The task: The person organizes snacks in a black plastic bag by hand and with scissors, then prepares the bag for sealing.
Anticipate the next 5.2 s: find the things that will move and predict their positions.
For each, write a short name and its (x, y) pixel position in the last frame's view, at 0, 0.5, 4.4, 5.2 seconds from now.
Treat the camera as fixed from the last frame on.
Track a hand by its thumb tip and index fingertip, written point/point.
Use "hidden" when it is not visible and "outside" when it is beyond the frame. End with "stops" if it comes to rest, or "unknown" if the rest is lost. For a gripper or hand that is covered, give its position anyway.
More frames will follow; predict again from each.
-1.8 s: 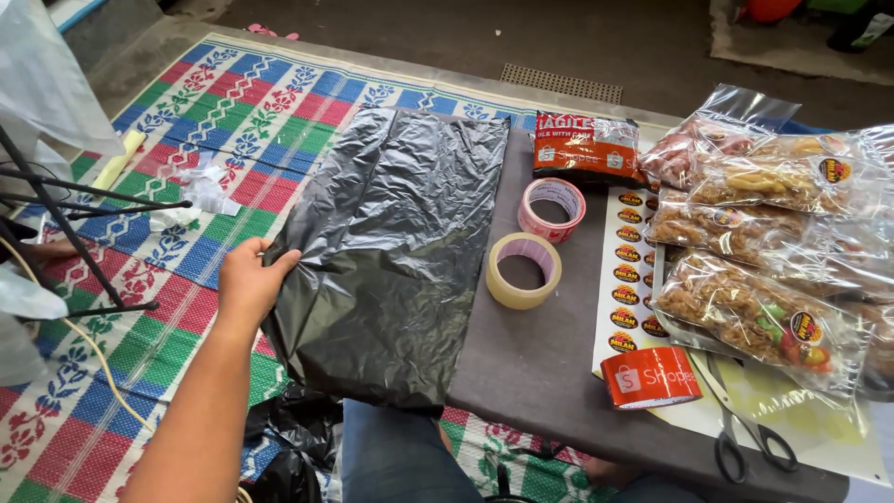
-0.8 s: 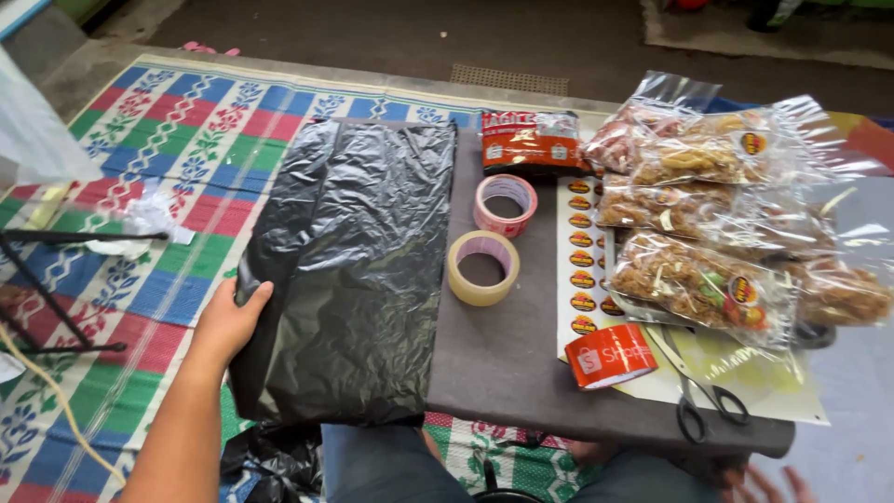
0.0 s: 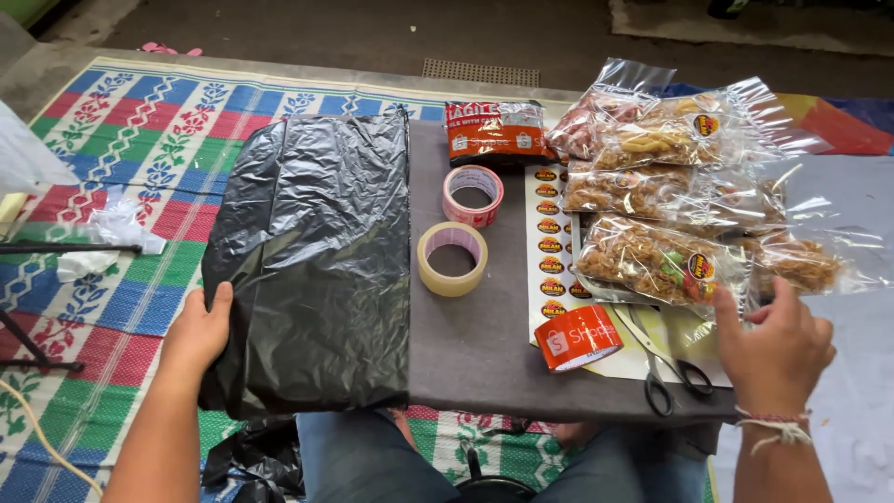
large black plastic bag: (314, 265) (313, 267) (393, 334) (348, 344)
orange Shopee tape roll: (578, 338) (578, 338) (376, 115) (377, 116)
left hand: (225, 282)/(209, 296) (226, 313)/(198, 307) (326, 431)/(338, 431) (291, 418)/(325, 414)
right hand: (723, 295)/(768, 285) (717, 305)/(766, 293) (382, 165)/(361, 120) (443, 368)/(476, 305)

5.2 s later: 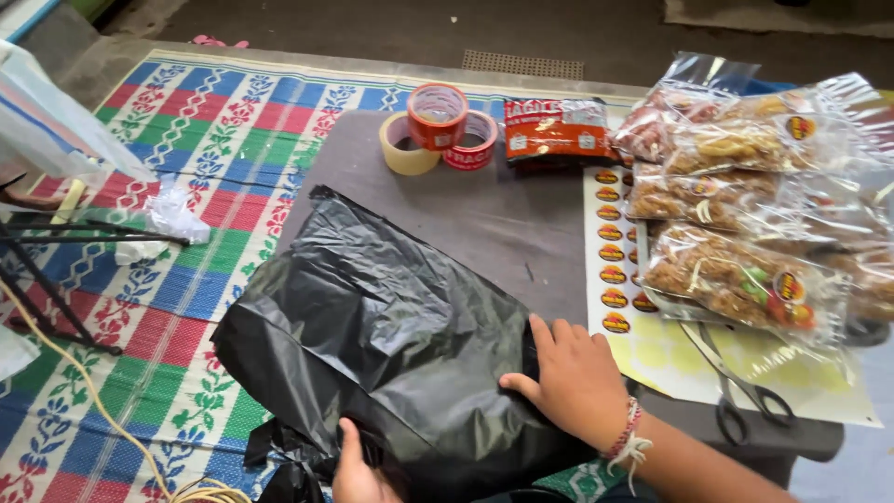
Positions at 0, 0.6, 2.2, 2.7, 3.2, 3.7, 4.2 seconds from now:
large black plastic bag: (398, 349) (415, 329) (441, 385) (441, 385) (464, 335) (485, 286) (472, 284)
left hand: (343, 422)/(374, 419) (400, 409)/(420, 403) unknown
right hand: (500, 383)/(536, 319) (533, 342)/(538, 326) unknown

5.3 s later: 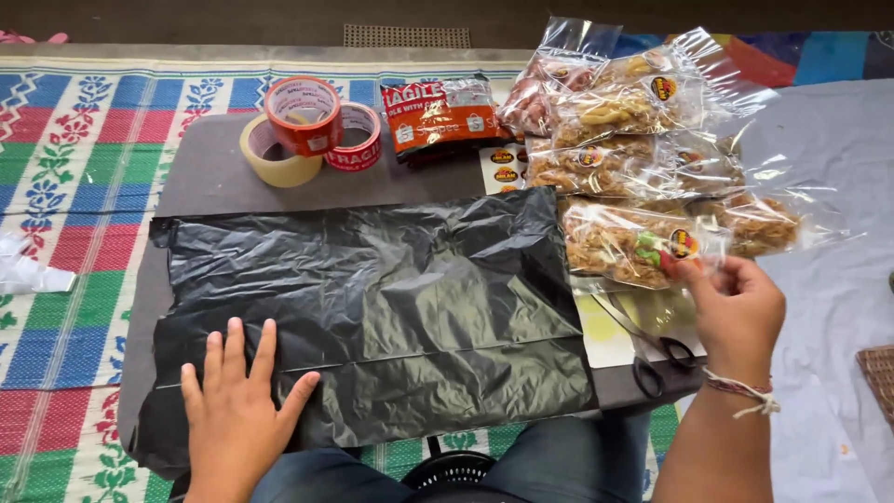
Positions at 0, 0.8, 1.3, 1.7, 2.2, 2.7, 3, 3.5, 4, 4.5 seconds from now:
large black plastic bag: (370, 324) (378, 327) (354, 319) (354, 319) (354, 319) (354, 319) (354, 319) (358, 319) (338, 325) (334, 320)
clear snack packet with green and red pieces: (636, 246) (627, 287) (477, 322) (458, 334) (455, 330) (443, 335) (445, 335) (451, 344) (494, 335) (520, 358)
left hand: (313, 373)/(269, 323) (307, 364)/(274, 308) (319, 367)/(286, 318) (309, 381)/(283, 325) (299, 379)/(276, 326) (299, 381)/(274, 327) (295, 381)/(270, 326) (190, 359)/(131, 348) (104, 368)/(101, 373) (99, 344)/(72, 349)
right hand: (683, 261)/(711, 263) (734, 237)/(730, 236) (516, 266)/(534, 242) (486, 301)/(523, 237) (524, 284)/(571, 224) (474, 294)/(501, 253) (464, 293)/(495, 250) (508, 292)/(508, 277) (563, 301)/(568, 292) (586, 317)/(589, 309)

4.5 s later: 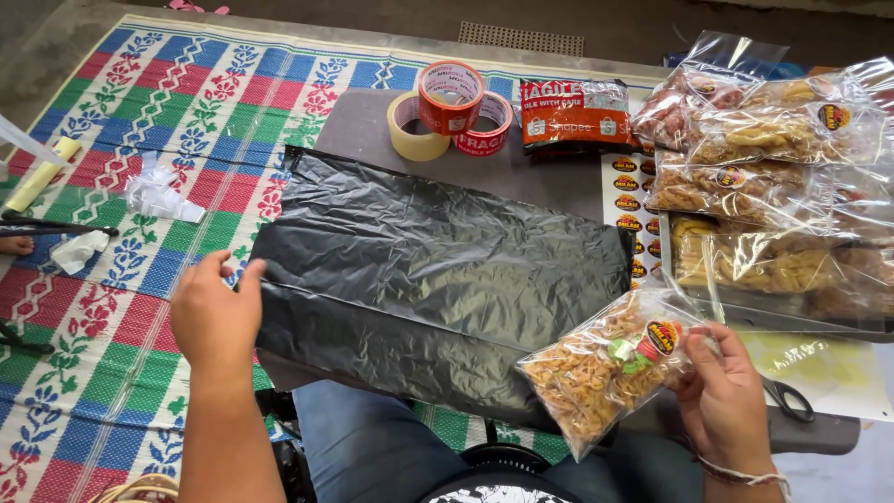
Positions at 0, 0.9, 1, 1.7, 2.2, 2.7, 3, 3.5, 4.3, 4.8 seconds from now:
large black plastic bag: (440, 286) (430, 282) (431, 281) (423, 279) (432, 285) (439, 277) (403, 266) (484, 288) (444, 294) (403, 304)
clear snack packet with green and red pieces: (612, 363) (588, 370) (588, 370) (558, 328) (557, 327) (557, 329) (555, 330) (629, 320) (588, 393) (601, 383)
left hand: (254, 263)/(233, 263) (229, 265)/(226, 257) (229, 262)/(227, 253) (431, 326)/(398, 284) (249, 291)/(223, 289) (251, 267)/(243, 256) (463, 310)/(470, 300) (552, 353)/(556, 348) (395, 284)/(399, 249) (342, 279)/(300, 242)
right hand: (692, 339)/(696, 331) (665, 340)/(664, 333) (665, 337)/(663, 329) (600, 269)/(598, 276) (601, 269)/(596, 266) (603, 270)/(596, 267) (603, 271)/(597, 268) (701, 257)/(687, 263) (566, 306)/(560, 330) (600, 294)/(590, 313)

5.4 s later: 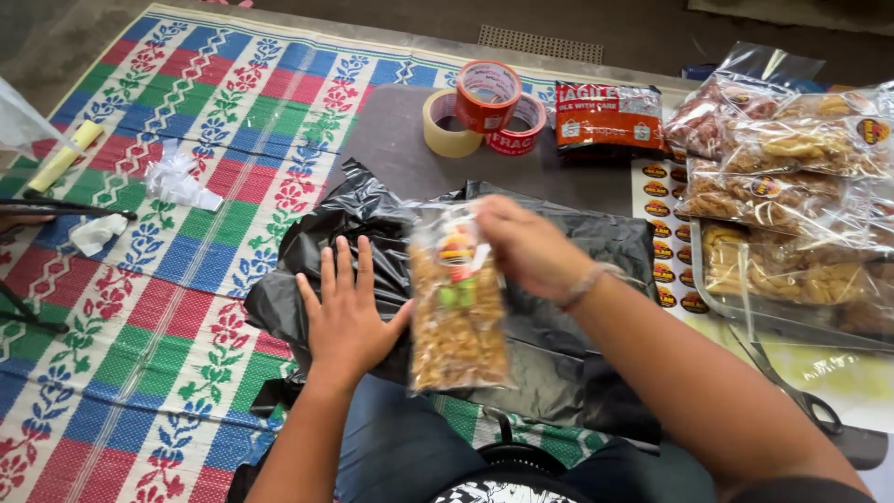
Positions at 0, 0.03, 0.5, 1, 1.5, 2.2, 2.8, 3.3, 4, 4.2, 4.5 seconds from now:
small black plastic sheet: (559, 314) (559, 314) (559, 314) (559, 314) (559, 314) (578, 311) (615, 328) (581, 334) (560, 336) (561, 339) (551, 338)
clear snack packet with green and red pieces: (455, 300) (446, 301) (403, 237) (387, 254) (377, 249) stops
left hand: (412, 306)/(365, 240) (409, 310)/(361, 239) (394, 313)/(343, 235) (339, 312)/(376, 265) (329, 308)/(326, 264) (484, 322)/(455, 288) (504, 320)/(484, 318) (466, 323)/(439, 282) (457, 340)/(454, 305) (460, 346)/(452, 310) (446, 338)/(440, 298)
right hand: (472, 218)/(469, 218) (454, 219)/(451, 220) (417, 165)/(410, 171) (416, 220)/(418, 177) (559, 370)/(571, 304) (596, 364)/(602, 350) (654, 374)/(670, 358) (615, 404)/(624, 374) (604, 392)/(623, 361) (611, 392)/(615, 362) (610, 380)/(601, 360)

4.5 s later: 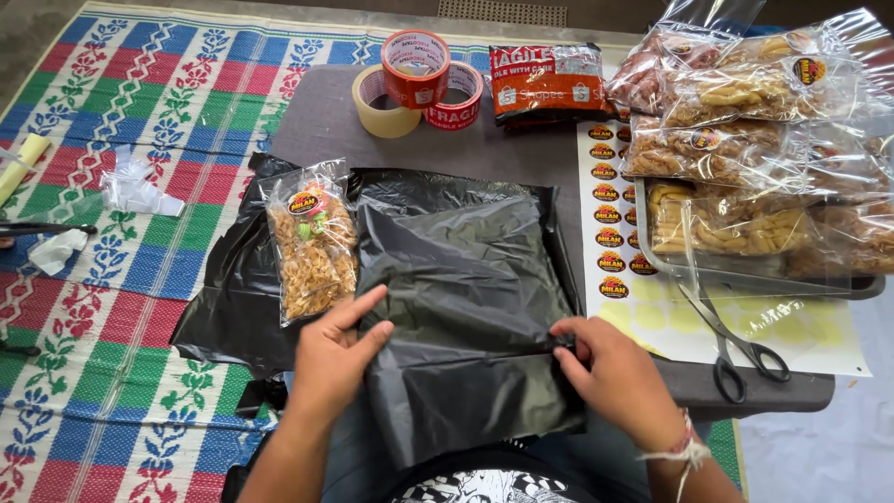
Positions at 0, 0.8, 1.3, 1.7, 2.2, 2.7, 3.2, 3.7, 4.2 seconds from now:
small black plastic sheet: (468, 321) (375, 292) (393, 336) (413, 350) (428, 352) (430, 328) (448, 313) stops
left hand: (389, 328)/(381, 288) (296, 286)/(302, 236) (309, 340)/(306, 298) (327, 378)/(313, 339) (347, 404)/(325, 355) (392, 347)/(377, 308) (456, 354)/(437, 292) (417, 352)/(396, 306) (358, 355)/(339, 352)
right hand: (561, 353)/(552, 333) (523, 238)/(512, 207) (521, 249)/(505, 202) (527, 241)/(521, 224) (521, 237)/(501, 198) (526, 233)/(512, 204) (540, 228)/(540, 200) (538, 227)/(561, 164) (505, 268)/(515, 248)

